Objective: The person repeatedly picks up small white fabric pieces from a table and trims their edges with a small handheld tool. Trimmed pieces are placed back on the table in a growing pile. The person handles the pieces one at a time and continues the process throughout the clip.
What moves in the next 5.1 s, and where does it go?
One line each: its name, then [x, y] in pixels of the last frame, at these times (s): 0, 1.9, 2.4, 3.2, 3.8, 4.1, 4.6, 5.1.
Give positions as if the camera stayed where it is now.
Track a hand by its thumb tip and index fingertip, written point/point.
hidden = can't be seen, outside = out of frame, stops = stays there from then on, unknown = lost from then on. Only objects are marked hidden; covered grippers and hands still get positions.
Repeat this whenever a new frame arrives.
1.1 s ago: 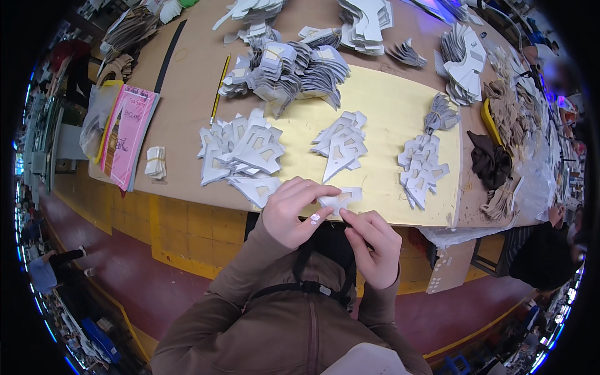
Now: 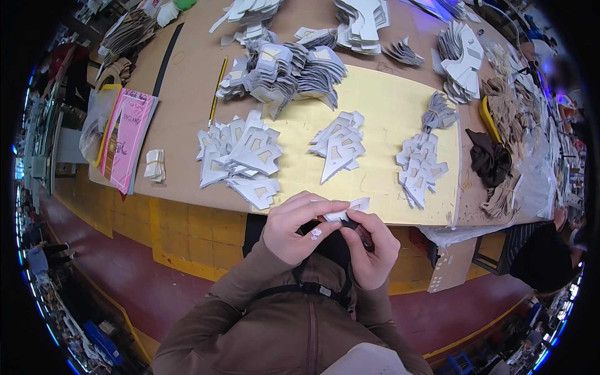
small dark thread snips: [360, 232] [361, 236] [361, 236] [361, 236] [367, 218] [362, 222] [354, 230] [358, 234]
white fabric cutout piece: [346, 210] [347, 215] [347, 210] [346, 207] [299, 170] [330, 186] [330, 191] [340, 209]
left hand: [336, 224]/[344, 203] [336, 231]/[343, 206] [333, 226]/[340, 200] [330, 224]/[329, 195] [292, 191]/[276, 162] [325, 203]/[320, 180] [322, 210]/[315, 179] [326, 225]/[327, 198]
right hand: [343, 230]/[350, 211] [340, 234]/[351, 216] [340, 229]/[347, 212] [349, 231]/[351, 218] [354, 224]/[362, 210] [322, 227]/[319, 213] [341, 232]/[344, 206] [338, 235]/[351, 214]

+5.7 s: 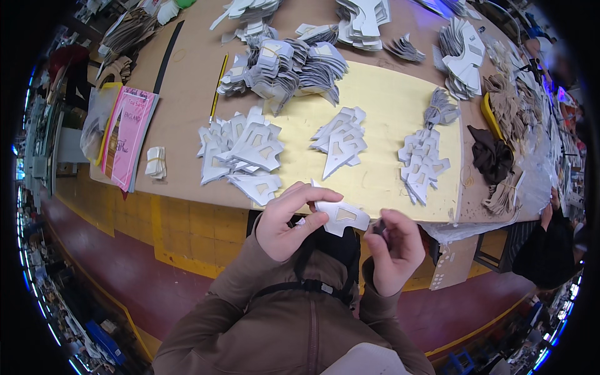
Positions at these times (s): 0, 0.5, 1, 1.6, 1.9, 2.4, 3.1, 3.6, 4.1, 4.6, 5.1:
small dark thread snips: [380, 230] [379, 220] [361, 234] [357, 237] [357, 237] [357, 236] [370, 225] [369, 240] [376, 221] [382, 226] [391, 225]
white fabric cutout piece: [341, 215] [346, 206] [335, 219] [331, 223] [331, 223] [331, 222] [333, 204] [325, 201] [329, 216] [288, 181] [243, 156]
left hand: [326, 216]/[333, 198] [344, 222]/[341, 191] [332, 225]/[340, 210] [328, 228]/[339, 215] [328, 227]/[339, 216] [327, 226]/[338, 213] [322, 215]/[330, 196] [317, 216]/[303, 184] [327, 226]/[308, 202] [296, 194]/[272, 173] [270, 177]/[263, 170]
right hand: [355, 234]/[376, 206] [352, 219]/[370, 188] [349, 237]/[352, 209] [341, 237]/[345, 212] [341, 237]/[345, 213] [341, 236]/[344, 211] [353, 228]/[363, 204] [336, 228]/[359, 203] [348, 208]/[367, 190] [357, 213]/[362, 208] [366, 214]/[369, 211]

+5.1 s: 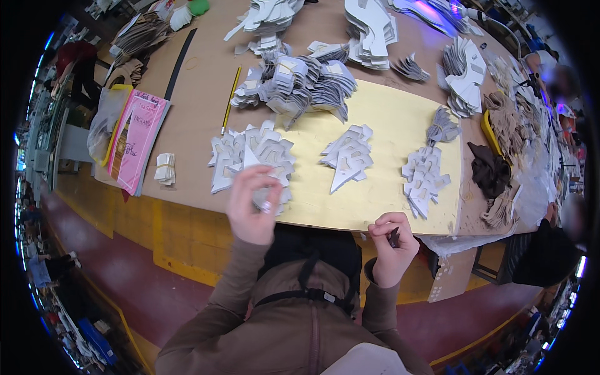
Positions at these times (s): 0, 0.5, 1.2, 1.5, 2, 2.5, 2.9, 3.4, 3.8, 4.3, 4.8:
small dark thread snips: [394, 237] [376, 258] [372, 255] [371, 253] [368, 251] [393, 228] [383, 226] [360, 226] stops
white fabric cutout piece: [348, 166] [348, 166] [348, 166] [348, 166] [349, 169] [363, 201] [354, 217] [341, 216] [341, 216] [346, 206] [352, 203]
left hand: [281, 189]/[275, 182] [358, 221]/[358, 212] [282, 218]/[291, 210] [291, 207]/[307, 192] [342, 195]/[336, 172] [347, 207]/[346, 202] [348, 226]/[344, 218] [339, 219]/[333, 214] [339, 222]/[333, 215] [341, 219]/[336, 212] [338, 220]/[339, 212]
right hand: [371, 227]/[373, 224] [367, 264]/[362, 212] [370, 225]/[370, 203] [308, 280]/[286, 263] [352, 245]/[349, 223] [375, 214]/[379, 203] [358, 220]/[356, 209] [354, 228]/[358, 206] [350, 230]/[356, 209] [352, 229]/[352, 214] [355, 228]/[351, 214]

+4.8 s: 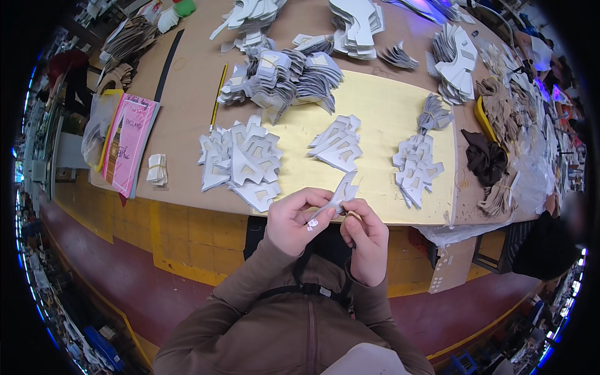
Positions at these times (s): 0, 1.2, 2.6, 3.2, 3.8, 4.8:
small dark thread snips: [352, 221] [363, 235] [348, 222] [348, 225] [351, 217] [348, 219]
white fabric cutout piece: [341, 194] [255, 149] stops
white fabric cutout piece: [338, 156] [338, 157] [334, 198] [334, 201] [338, 198] [340, 195]
left hand: [328, 212]/[329, 204] [340, 169]/[338, 149] [326, 214]/[321, 206] [328, 219]/[323, 210] [327, 217]/[323, 212] [327, 209]/[327, 203]
right hand: [346, 220]/[341, 206] [352, 234]/[353, 213] [338, 225]/[346, 203] [339, 228]/[346, 207] [341, 224]/[342, 209] [338, 220]/[343, 201]

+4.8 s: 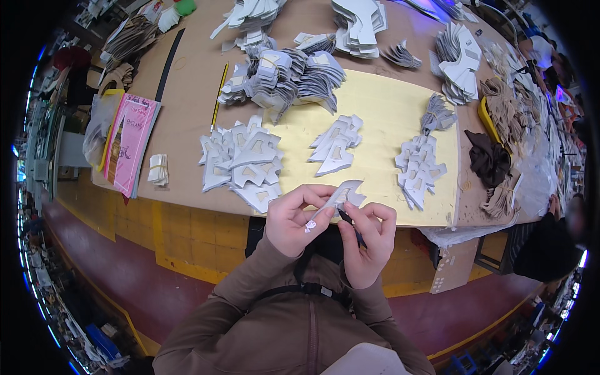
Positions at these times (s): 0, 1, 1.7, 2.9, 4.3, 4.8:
small dark thread snips: [349, 221] [342, 225] [340, 242] [367, 234] [355, 233] [358, 220]
white fabric cutout piece: [341, 197] [339, 201] [296, 174] [243, 152] stops
white fabric cutout piece: [335, 160] [335, 160] [335, 160] [347, 211] [340, 210] [342, 203]
left hand: [328, 211]/[328, 205] [330, 208]/[328, 205] [282, 183]/[276, 176] [336, 222]/[334, 213] [343, 231]/[327, 219] [339, 222]/[330, 213]
right hand: [339, 222]/[344, 204] [335, 236]/[333, 223] [343, 246]/[336, 216] [354, 232]/[355, 207] [343, 233]/[350, 214] [344, 227]/[345, 215]

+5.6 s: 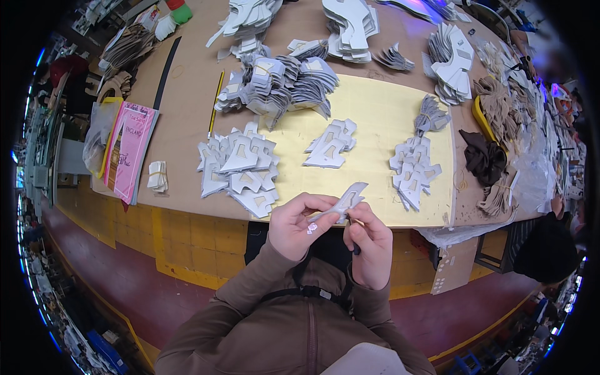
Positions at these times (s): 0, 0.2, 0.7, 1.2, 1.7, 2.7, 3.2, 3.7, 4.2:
white fabric cutout piece: [344, 202] [341, 198] [331, 191] [249, 163] stops
white fabric cutout piece: [325, 155] [325, 155] [325, 155] [325, 155] [334, 171] [334, 208] [338, 213] [337, 213] [343, 203]
left hand: [332, 218]/[330, 207] [330, 211]/[326, 202] [320, 201]/[318, 195] [250, 162]/[236, 147] [330, 178]/[325, 171] [333, 225]/[332, 214] [338, 230]/[336, 220] [336, 229]/[333, 222] [339, 221]/[337, 210]
right hand: [350, 228]/[346, 212] [352, 230]/[346, 215] [327, 236]/[316, 214] [341, 239]/[337, 218] [351, 237]/[351, 216] [341, 232]/[346, 209] [344, 235]/[351, 212] [343, 235]/[349, 213] [343, 232]/[346, 216]

